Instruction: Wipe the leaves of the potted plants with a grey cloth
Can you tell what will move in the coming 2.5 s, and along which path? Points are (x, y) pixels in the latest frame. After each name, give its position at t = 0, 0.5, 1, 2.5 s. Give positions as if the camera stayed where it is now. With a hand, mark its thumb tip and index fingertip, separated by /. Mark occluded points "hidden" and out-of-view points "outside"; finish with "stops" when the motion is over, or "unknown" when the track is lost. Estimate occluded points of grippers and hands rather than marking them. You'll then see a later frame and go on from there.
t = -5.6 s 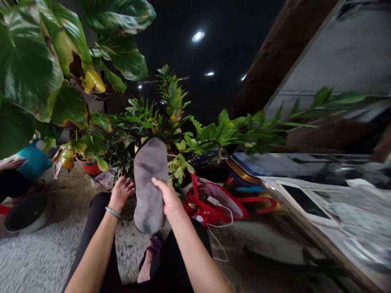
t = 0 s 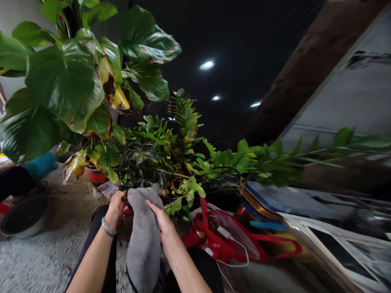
grey cloth: (144, 238) (140, 241) hidden (167, 206)
right hand: (146, 198)/(142, 198) (141, 209)/(138, 211) unknown

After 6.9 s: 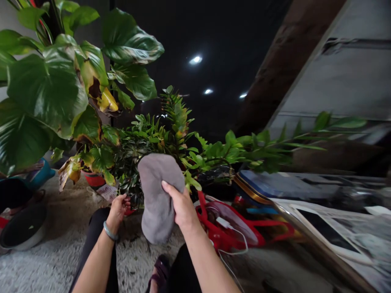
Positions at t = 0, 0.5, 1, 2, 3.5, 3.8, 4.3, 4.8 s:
grey cloth: (159, 197) (164, 207) (159, 228) (156, 235) (135, 224) (148, 217) (149, 238) (154, 250)
left hand: (128, 194)/(126, 197) (127, 194)/(126, 197) (127, 194)/(125, 198) (126, 195)/(124, 197) (120, 196)/(118, 200) (118, 195)/(119, 198) stops
right hand: (162, 182)/(163, 180) (166, 193)/(167, 189) (164, 200)/(160, 198) (163, 202)/(161, 209) (136, 201)/(136, 200) (151, 197)/(150, 192) (149, 210)/(148, 207) (155, 215)/(153, 212)

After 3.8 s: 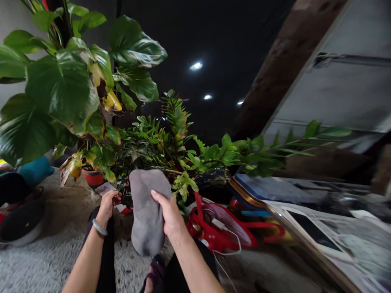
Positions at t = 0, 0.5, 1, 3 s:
grey cloth: (148, 212) (149, 232) (153, 243) (147, 227)
right hand: (151, 193)/(150, 189) (149, 205)/(147, 204) (155, 210)/(152, 208) (147, 205)/(145, 203)

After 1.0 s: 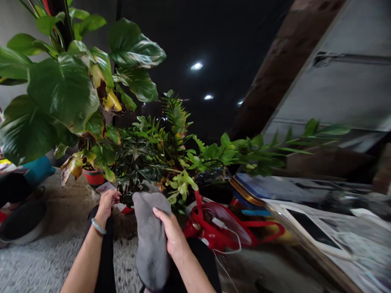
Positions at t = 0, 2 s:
grey cloth: (152, 239) (146, 224)
right hand: (153, 208)/(151, 206) (146, 202)/(144, 201)

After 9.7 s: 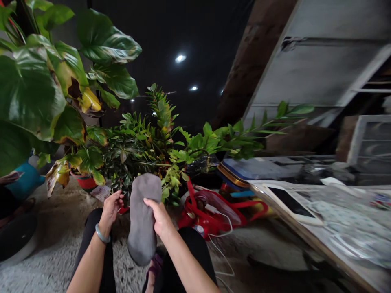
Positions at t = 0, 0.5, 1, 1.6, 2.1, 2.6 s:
grey cloth: (143, 218) (147, 200) (146, 198) (145, 213) (146, 208) (143, 201)
left hand: (121, 193)/(121, 192) (123, 195)/(123, 193) (125, 196)/(126, 194) (124, 199)/(123, 195) (130, 204)/(130, 194) (129, 205)/(132, 198)
right hand: (144, 198)/(146, 199) (147, 192)/(149, 191) (148, 193)/(150, 192) (146, 197)/(148, 198) (146, 196)/(148, 197) (145, 192)/(146, 192)

